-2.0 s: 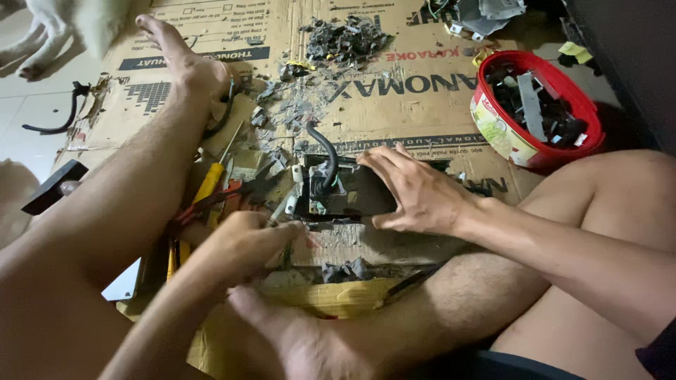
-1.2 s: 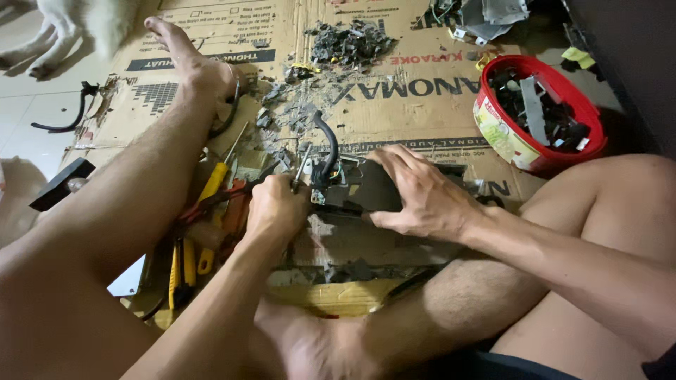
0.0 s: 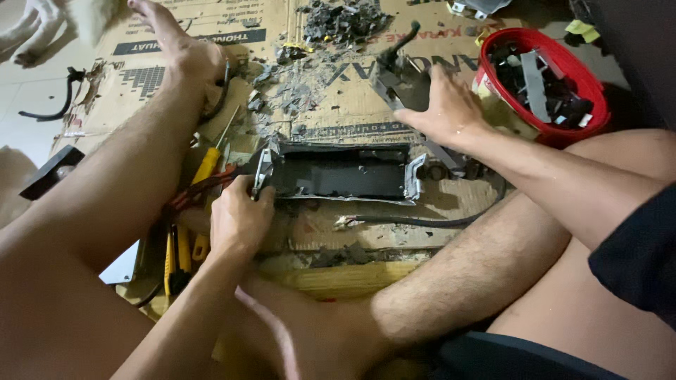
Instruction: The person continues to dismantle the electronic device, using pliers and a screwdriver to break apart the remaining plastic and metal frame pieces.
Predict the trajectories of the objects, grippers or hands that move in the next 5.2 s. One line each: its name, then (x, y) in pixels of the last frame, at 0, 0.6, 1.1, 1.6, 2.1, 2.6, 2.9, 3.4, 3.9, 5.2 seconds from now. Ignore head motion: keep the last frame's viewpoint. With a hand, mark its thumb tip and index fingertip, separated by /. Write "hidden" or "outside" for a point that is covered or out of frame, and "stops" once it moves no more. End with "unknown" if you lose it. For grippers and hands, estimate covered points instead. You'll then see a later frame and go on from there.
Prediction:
grey electronic module with black cables: (419, 109) (435, 112) (435, 112) (435, 112) hidden hidden hidden hidden hidden hidden
silver metal casing tray: (343, 175) (355, 156) (396, 144) (413, 138) (436, 108) (440, 109) (440, 111) (436, 107) (431, 107) (428, 108)
black plastic liner sheet: (342, 176) (355, 157) (394, 145) (411, 142) (435, 108) (439, 109) (439, 111) (435, 107) (430, 107) (428, 108)
small amber-handled screwdriver: (259, 179) (266, 174) (295, 237) stops
yellow and red screwdriver: (209, 164) (209, 164) (209, 164) (214, 159) (275, 165) (367, 213) (372, 215) (378, 209) (380, 229) (379, 239)
red and black pliers: (217, 183) (217, 183) (252, 178) (301, 201) stops
left hand: (268, 189)/(262, 193) (275, 177)/(275, 174) (239, 195)/(232, 184) (228, 179)/(207, 168) (278, 185)/(257, 179) (369, 222)/(367, 217) (369, 227)/(366, 228) (368, 231)/(360, 223) (387, 245)/(353, 230) (363, 225)/(385, 269)
right hand: (395, 115)/(432, 77) (367, 147)/(373, 148) (406, 157)/(419, 142) (421, 145)/(406, 152) (439, 136)/(462, 141) (445, 136)/(465, 142) (444, 138)/(462, 147) (442, 136)/(462, 148) (440, 133)/(461, 153) (442, 140)/(463, 125)

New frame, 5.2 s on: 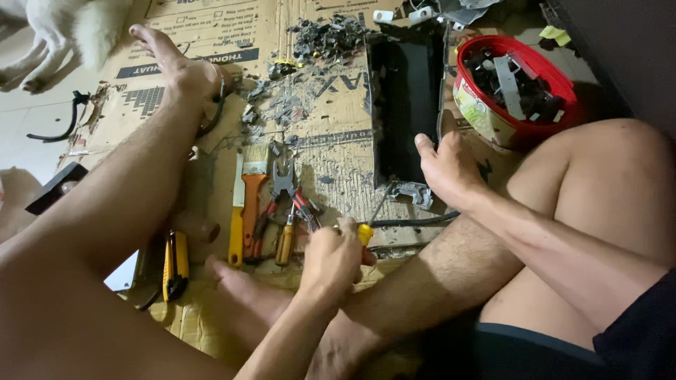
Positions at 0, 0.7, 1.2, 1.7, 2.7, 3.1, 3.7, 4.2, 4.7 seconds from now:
silver metal casing tray: (407, 110) (404, 109) (407, 109) (404, 111) (404, 110) (411, 111) (406, 131) (438, 113) (408, 139)
black plastic liner sheet: (407, 110) (404, 109) (407, 109) (404, 111) (404, 110) (410, 111) (406, 133) (437, 115) (408, 142)
yellow and red screwdriver: (363, 232) (355, 231) (364, 233) (362, 231) (357, 226) (353, 225) (317, 225) (333, 228) (345, 254)
left hand: (348, 221)/(373, 262) (358, 235)/(351, 255) (351, 224)/(356, 252) (370, 229)/(348, 239) (340, 233)/(333, 236) (362, 227)/(353, 235) (332, 222)/(323, 224) (378, 215)/(379, 210) (368, 190)/(358, 195)
right hand: (422, 139)/(442, 124) (417, 139)/(432, 155) (417, 139)/(431, 157) (416, 138)/(434, 141) (418, 139)/(435, 149) (421, 138)/(436, 149) (414, 142)/(433, 148) (449, 122)/(464, 131) (417, 147)/(445, 142)

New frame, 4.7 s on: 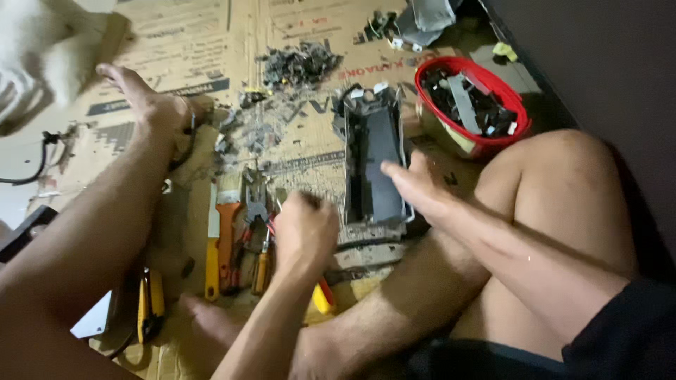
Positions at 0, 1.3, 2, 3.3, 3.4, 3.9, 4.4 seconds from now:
silver metal casing tray: (376, 158) (346, 169) (333, 184) (333, 200) (333, 201) (335, 209) (329, 205)
black plastic liner sheet: (376, 161) (346, 167) (332, 181) (339, 212) (339, 213) (338, 212) (324, 201)
left hand: (339, 211)/(331, 216) (364, 208)/(358, 211) (360, 207)/(358, 228) (306, 163)/(310, 173) (308, 163)/(309, 171) (280, 183)/(280, 196) (287, 182)/(281, 180)
right hand: (384, 166)/(412, 159) (347, 179)/(378, 175) (368, 191)/(371, 187) (342, 189)/(345, 170) (353, 193)/(352, 172) (347, 192)/(361, 203) (307, 181)/(309, 173)

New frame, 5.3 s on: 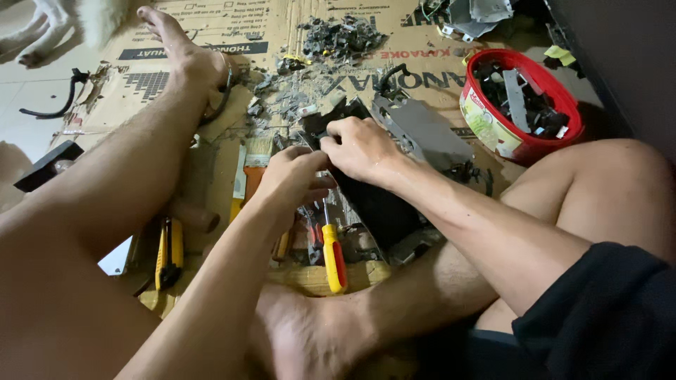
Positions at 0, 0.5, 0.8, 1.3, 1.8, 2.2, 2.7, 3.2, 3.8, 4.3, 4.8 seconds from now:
silver metal casing tray: (368, 188) (363, 190) (356, 191) (347, 181) (344, 185) (328, 171) (299, 176) (317, 154) stops
black plastic liner sheet: (370, 190) (366, 183) (366, 177) (353, 150) (344, 159) (394, 116) (451, 109) (411, 131) (343, 140) (378, 93) outside
left hand: (330, 157)/(317, 151) (326, 163)/(320, 161) (327, 161)/(319, 160) (339, 140)/(317, 160) (333, 148)/(309, 175) (294, 167)/(289, 178) (279, 175)/(269, 188) (354, 149)/(316, 152) (322, 177)/(328, 178) (354, 159)/(346, 169) (462, 129)/(459, 148)
right hand: (324, 141)/(333, 154) (341, 140)/(349, 145) (346, 145)/(354, 158) (330, 157)/(354, 147) (347, 159)/(352, 171) (421, 116)/(412, 120) (510, 86)/(502, 88) (431, 119)/(425, 128) (395, 139)/(398, 157) (412, 120)/(407, 125) (439, 16)/(443, 34)

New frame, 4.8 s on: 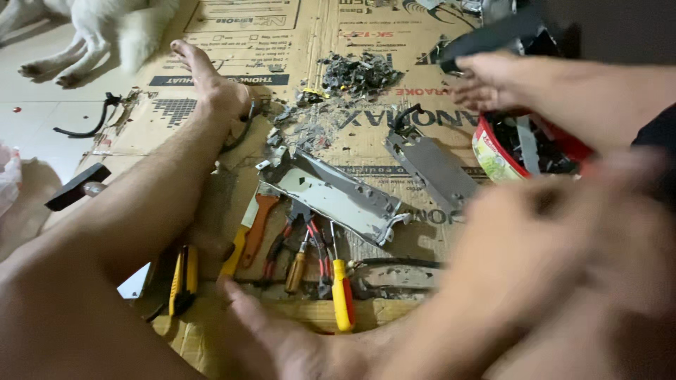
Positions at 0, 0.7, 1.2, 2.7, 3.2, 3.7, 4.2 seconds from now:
grey electronic module with black cables: (435, 172) (435, 172) (435, 172) (435, 172) (435, 166) (435, 172) (408, 215)
silver metal casing tray: (335, 197) (335, 197) (379, 163) (480, 133) (476, 129) stops
black plastic liner sheet: (491, 40) (514, 74) stops
small amber-handled screwdriver: (298, 264) (298, 264) (298, 264) (298, 264) (298, 264) (298, 264) (306, 239)
red and black pliers: (300, 227) (300, 227) (300, 227) (300, 227) (308, 218) (268, 211) (259, 197)
left hand: (478, 184)/(474, 196) (236, 84)/(188, 51) (197, 54)/(210, 72) (361, 246)/(344, 226) (326, 241)/(307, 234) (292, 207)/(279, 209) (320, 269)/(303, 265)
right hand: (457, 63)/(461, 79) (418, 137)/(423, 135) (405, 184)/(410, 193) (459, 184)/(474, 165) (392, 192)/(422, 148) (416, 186)/(441, 149) (373, 231)/(387, 190)

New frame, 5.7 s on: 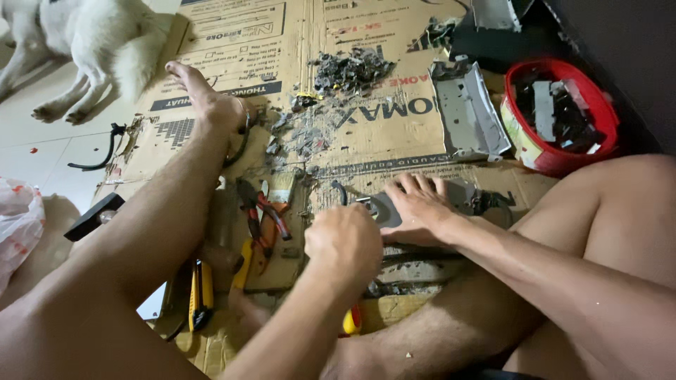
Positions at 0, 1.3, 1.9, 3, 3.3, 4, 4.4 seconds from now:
grey electronic module with black cables: (420, 205) (409, 216) (409, 216) (419, 223) (407, 223) (415, 225) (415, 222)
small amber-handled screwdriver: (359, 203) (352, 255) (352, 256) hidden hidden (349, 279) (347, 276)
left hand: (360, 241)/(351, 245) (355, 262)/(360, 250) (355, 268)/(359, 256) (361, 252)/(356, 249) (361, 265)/(363, 269) (354, 285)/(358, 280) (345, 284)/(352, 278)
right hand: (378, 236)/(390, 196) (365, 222)/(365, 207) (377, 156)/(388, 160) (393, 235)/(404, 205) (382, 249)/(390, 202) (376, 247)/(377, 199) (374, 241)/(367, 233)

